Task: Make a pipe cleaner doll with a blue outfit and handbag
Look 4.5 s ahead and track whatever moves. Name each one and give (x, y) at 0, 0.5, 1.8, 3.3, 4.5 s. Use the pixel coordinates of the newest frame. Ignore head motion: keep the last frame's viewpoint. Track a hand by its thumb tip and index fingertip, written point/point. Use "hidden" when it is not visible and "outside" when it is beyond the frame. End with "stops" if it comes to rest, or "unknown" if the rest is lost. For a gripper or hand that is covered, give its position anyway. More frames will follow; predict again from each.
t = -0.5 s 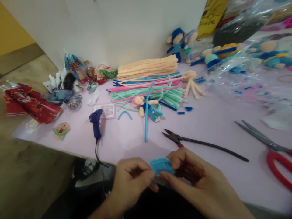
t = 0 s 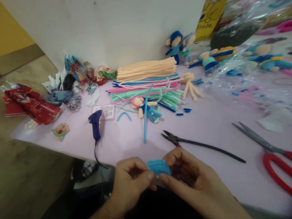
left hand: (155, 169)/(148, 177) (159, 174)/(154, 176) (164, 177)/(155, 185) (176, 181)/(160, 188) (161, 169)/(160, 178)
right hand: (158, 170)/(168, 169) (156, 166)/(168, 175) (174, 176)/(164, 180) (176, 175)/(168, 180) (173, 164)/(176, 178)

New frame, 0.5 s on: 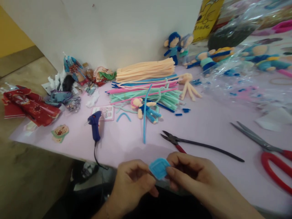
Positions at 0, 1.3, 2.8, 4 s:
light blue woven pipe cleaner handbag: (159, 168) (159, 170) (161, 173) (153, 164)
left hand: (158, 174)/(153, 176) (164, 177)/(154, 186) (175, 181)/(160, 189) (161, 169)/(159, 178)
right hand: (155, 166)/(168, 175) (173, 176)/(164, 180) (176, 175)/(167, 180) (172, 164)/(175, 178)

